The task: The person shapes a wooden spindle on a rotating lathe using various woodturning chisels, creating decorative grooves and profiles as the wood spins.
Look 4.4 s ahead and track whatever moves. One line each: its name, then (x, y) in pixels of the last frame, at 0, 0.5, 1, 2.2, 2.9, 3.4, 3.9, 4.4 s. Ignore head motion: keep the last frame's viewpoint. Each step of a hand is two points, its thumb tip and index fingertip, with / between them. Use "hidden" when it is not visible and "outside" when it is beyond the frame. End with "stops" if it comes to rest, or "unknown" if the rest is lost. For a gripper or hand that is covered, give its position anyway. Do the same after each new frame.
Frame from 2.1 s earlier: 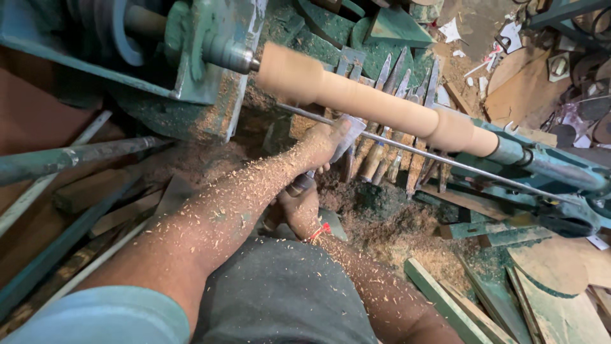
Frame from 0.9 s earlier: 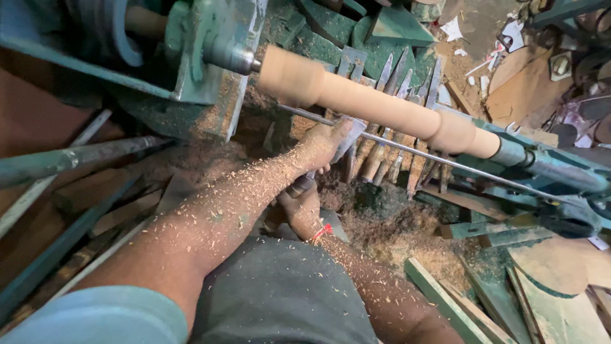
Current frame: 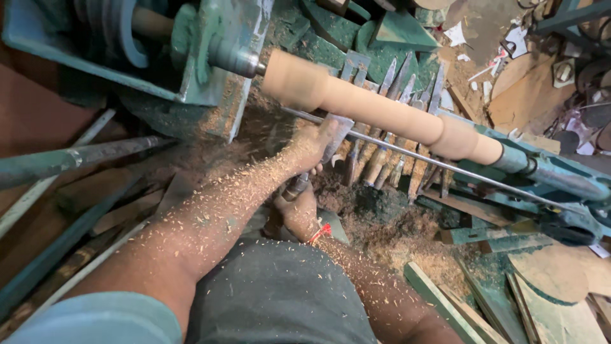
wide flat woodturning chisel: (327, 153) (327, 152) (319, 150) (319, 149) (315, 145) (318, 143) (314, 144) (309, 143)
left hand: (333, 121)/(328, 147) (339, 119)/(326, 152) (327, 116)/(319, 144) (328, 117)/(322, 143) (325, 115)/(317, 141) (329, 113)/(321, 137) (324, 111)/(315, 140) (319, 112)/(311, 138)
right hand: (275, 194)/(291, 179) (275, 193)/(290, 178) (270, 193)/(287, 175) (267, 192)/(287, 176) (266, 192)/(285, 177) (259, 184)/(279, 170) (257, 184)/(278, 171) (254, 185)/(271, 171)

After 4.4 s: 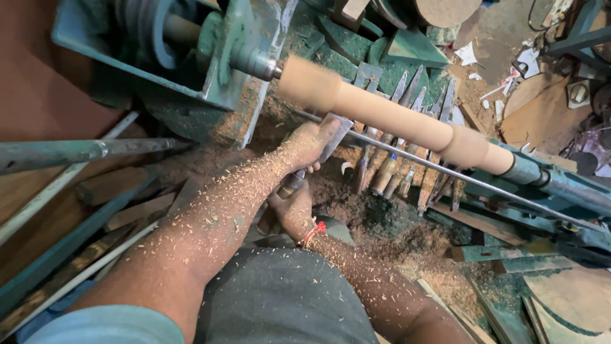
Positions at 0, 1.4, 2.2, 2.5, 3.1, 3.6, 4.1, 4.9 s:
wide flat woodturning chisel: (324, 153) (326, 160) (330, 165) (333, 166) (347, 174) (349, 175) (355, 178) (363, 183)
left hand: (335, 123)/(326, 148) (351, 140)/(336, 153) (360, 145)/(340, 163) (364, 149)/(347, 164) (375, 154)/(361, 164) (377, 154)/(366, 164) (383, 158)/(377, 166) (397, 163)/(377, 180)
right hand: (269, 192)/(286, 180) (285, 205)/(298, 191) (286, 206)/(303, 190) (291, 209)/(305, 195) (301, 213)/(313, 201) (303, 214)/(318, 204) (309, 219)/(323, 206) (320, 223)/(331, 211)

